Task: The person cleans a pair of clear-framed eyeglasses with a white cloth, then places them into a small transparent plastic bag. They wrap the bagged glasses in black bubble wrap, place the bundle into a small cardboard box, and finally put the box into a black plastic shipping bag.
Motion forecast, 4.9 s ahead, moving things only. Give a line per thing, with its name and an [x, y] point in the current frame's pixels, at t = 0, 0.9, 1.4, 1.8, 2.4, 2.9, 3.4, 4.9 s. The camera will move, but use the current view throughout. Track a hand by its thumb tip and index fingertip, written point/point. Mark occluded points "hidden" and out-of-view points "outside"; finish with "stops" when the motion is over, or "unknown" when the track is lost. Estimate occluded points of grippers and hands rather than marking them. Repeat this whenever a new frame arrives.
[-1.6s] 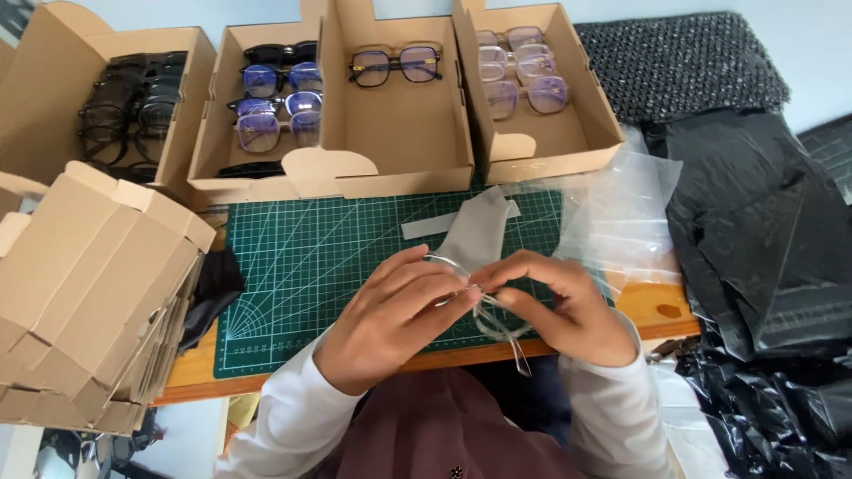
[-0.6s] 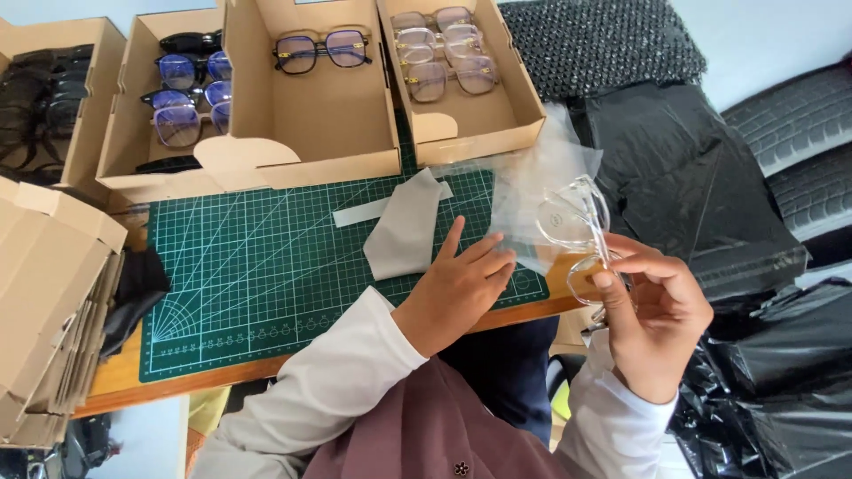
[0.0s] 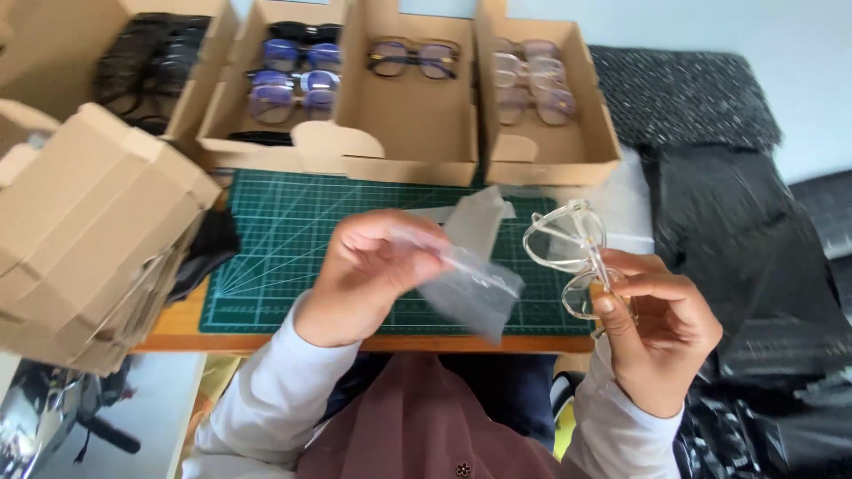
clear-framed eyeglasses: [572, 255] [455, 196] [455, 218] [466, 177] [408, 247] [391, 261] [413, 262] [670, 230]
small transparent plastic bag: [466, 286] [355, 244] [368, 267] [376, 258] [399, 262] [394, 255] [412, 257] [665, 228]
black bubble wrap sheet: [682, 96] [682, 96] [682, 96] [682, 96] [682, 96] [682, 96] [682, 96] [701, 96]
left hand: [444, 265]/[449, 234] [393, 215]/[388, 184] [418, 241]/[427, 207] [406, 215]/[412, 177] [421, 205]/[431, 168] [413, 197]/[422, 157] [417, 205]/[416, 184] [640, 119]/[639, 110]
right hand: [599, 292]/[616, 291] [483, 213]/[476, 207] [478, 232]/[467, 224] [511, 157]/[533, 122] [439, 199]/[441, 174] [426, 208]/[422, 189] [431, 203]/[411, 199] [651, 249]/[678, 216]

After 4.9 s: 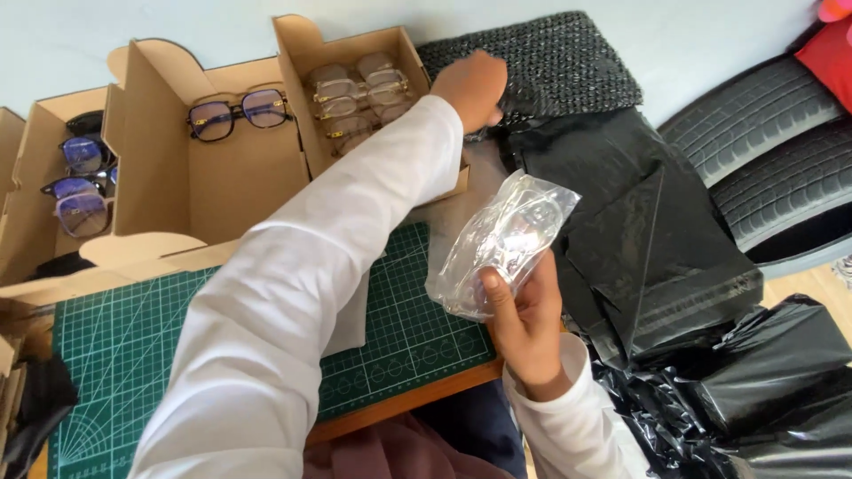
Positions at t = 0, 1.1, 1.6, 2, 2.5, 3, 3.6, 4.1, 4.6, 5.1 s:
clear-framed eyeglasses: [509, 246] [300, 347] [248, 402] [241, 407] [234, 418] hidden hidden hidden hidden hidden
small transparent plastic bag: [503, 245] [285, 335] [244, 402] [242, 410] [236, 422] [246, 404] [233, 393] [221, 404] hidden hidden
black bubble wrap sheet: [539, 69] [193, 297] [203, 276] [215, 285] [196, 300] [213, 334] [216, 356] [212, 367] [228, 376] [217, 372]
left hand: [490, 108]/[480, 103] [144, 426]/[128, 383] [169, 469]/[163, 424] [206, 465]/[196, 425] [199, 470]/[183, 448] [173, 475]/[155, 440] [163, 470]/[165, 460] outside/[170, 450] [172, 460]/[151, 433] [171, 429]/[116, 413]
right hand: [492, 275]/[515, 226] [317, 376]/[333, 328] [264, 366]/[243, 373] [269, 376]/[267, 365] [295, 445]/[266, 398] [311, 402]/[324, 359] [286, 384]/[309, 348] [287, 452]/[254, 403] [306, 377]/[312, 354] [270, 362]/[288, 342]

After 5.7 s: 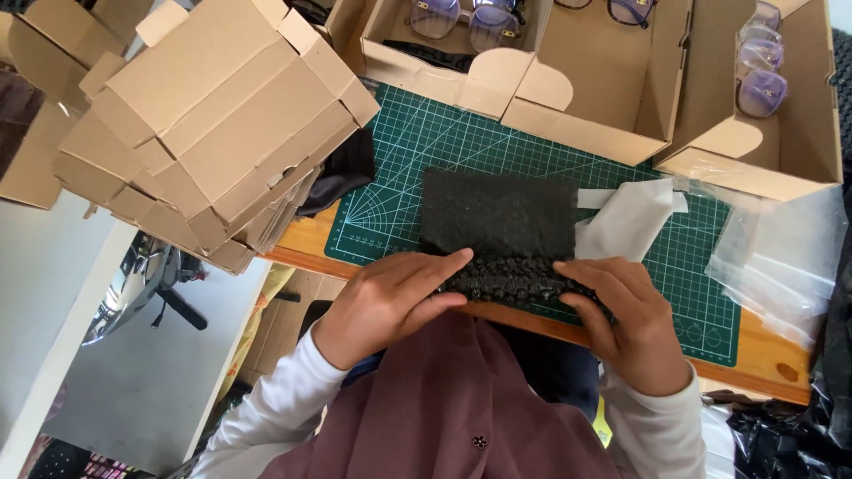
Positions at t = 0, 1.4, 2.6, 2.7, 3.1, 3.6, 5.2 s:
black bubble wrap sheet: [503, 246] [527, 235] [561, 240] [564, 244] [562, 227] [539, 212] [642, 224]
left hand: [464, 299]/[470, 254] [500, 228]/[458, 206] [539, 264]/[564, 215] [542, 275]/[565, 222] [520, 253]/[561, 220] [523, 242]/[529, 193] [484, 302]/[496, 287]
right hand: [565, 290]/[557, 264] [556, 232]/[589, 224] [451, 331]/[445, 256] [479, 318]/[469, 248] [673, 254]/[673, 224] [532, 234]/[537, 187] [570, 292]/[581, 279]

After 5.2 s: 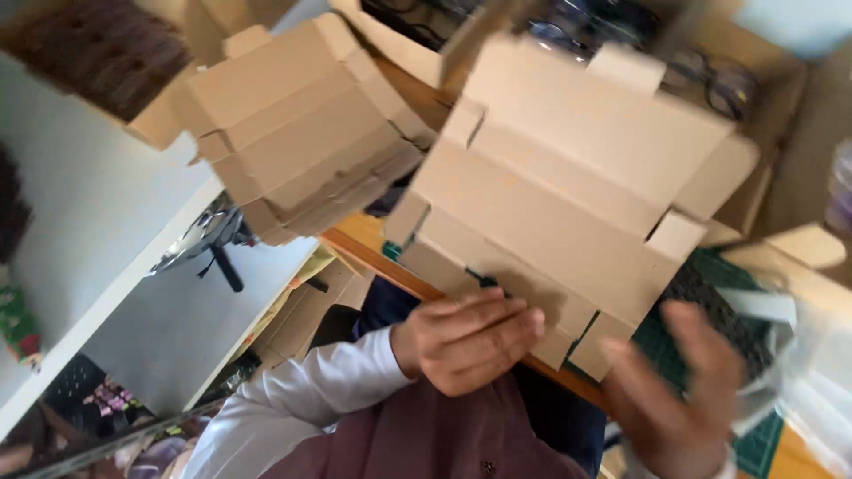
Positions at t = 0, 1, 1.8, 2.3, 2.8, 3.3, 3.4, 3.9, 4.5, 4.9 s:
black bubble wrap sheet: [712, 317] [712, 317] [712, 317] [712, 317] [712, 317] [712, 317] [700, 296] [716, 292] [529, 303] [541, 306]
small folding cardboard box: [566, 206] [521, 298] [529, 293] [530, 281] [535, 282] [529, 272] [522, 265] [539, 277] [568, 286] [565, 287]
left hand: [525, 341]/[539, 330] [420, 316]/[419, 300] [454, 365]/[484, 291] [479, 346]/[449, 248] [490, 353]/[479, 309] [491, 333]/[467, 320] [488, 327]/[467, 314] [509, 337]/[488, 321] [533, 353]/[498, 275] [524, 359]/[511, 264]
right hand: [606, 357]/[622, 348] [599, 389]/[593, 369] [585, 364]/[638, 316] [609, 370]/[602, 349] [552, 372]/[564, 353] [709, 314]/[734, 270] [688, 319]/[720, 265] [681, 328]/[730, 315] [532, 311]/[523, 290] [573, 317]/[573, 310]

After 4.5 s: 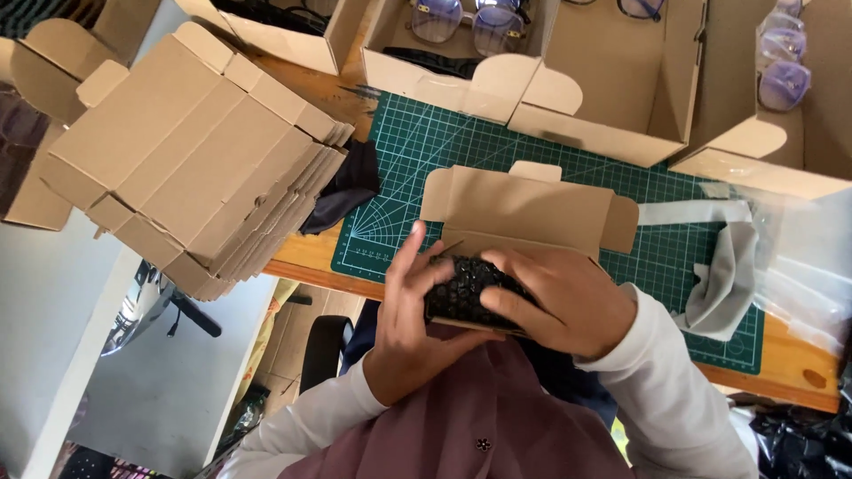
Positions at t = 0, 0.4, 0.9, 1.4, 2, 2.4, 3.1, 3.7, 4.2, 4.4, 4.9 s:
black bubble wrap sheet: [479, 290] [490, 293] [514, 306] [524, 310] [525, 335] [535, 323] hidden hidden hidden hidden hidden
small folding cardboard box: [519, 253] [518, 254] [522, 273] [529, 284] [535, 313] [534, 303] [525, 302] [523, 303] [511, 299] [554, 294] [711, 383]
left hand: [504, 330]/[446, 263] [499, 335]/[457, 247] [485, 351]/[465, 259] [464, 292]/[460, 247] [467, 296]/[452, 289] [457, 289]/[448, 286] [471, 333]/[460, 289] [473, 348]/[457, 294] [486, 332]/[460, 305] [513, 347]/[465, 240] [725, 399]/[722, 250]
right hand: [491, 289]/[480, 266] [534, 282]/[532, 275] [585, 291]/[674, 219] [593, 289]/[649, 262] [610, 296]/[634, 289] [636, 329]/[659, 284] [588, 355]/[601, 326] [528, 335]/[529, 330] [517, 339]/[527, 326] [556, 340]/[573, 332] [694, 426]/[755, 343]

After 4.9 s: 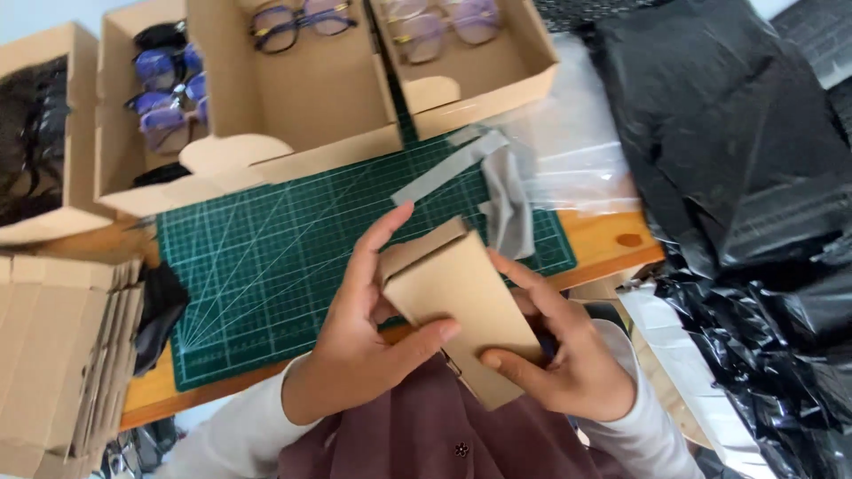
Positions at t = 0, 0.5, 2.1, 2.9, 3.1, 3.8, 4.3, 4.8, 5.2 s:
small folding cardboard box: [462, 313] [672, 268] [705, 251] [676, 242] [666, 197] [652, 209] [520, 230] [457, 264] [466, 290]
black plastic shipping bag: [719, 133] [719, 133] [712, 123] [694, 23] outside [267, 152] [310, 270] [296, 263] [313, 249]
left hand: [447, 328]/[403, 205] [695, 128]/[685, 115] [734, 201]/[759, 179] unknown
right hand: [487, 352]/[500, 254] [672, 304]/[667, 244] [702, 287]/[712, 234] [666, 285]/[676, 222] [679, 222]/[664, 208] [701, 234]/[619, 211] [525, 254]/[516, 202] [468, 277]/[443, 198] [461, 275]/[414, 237]

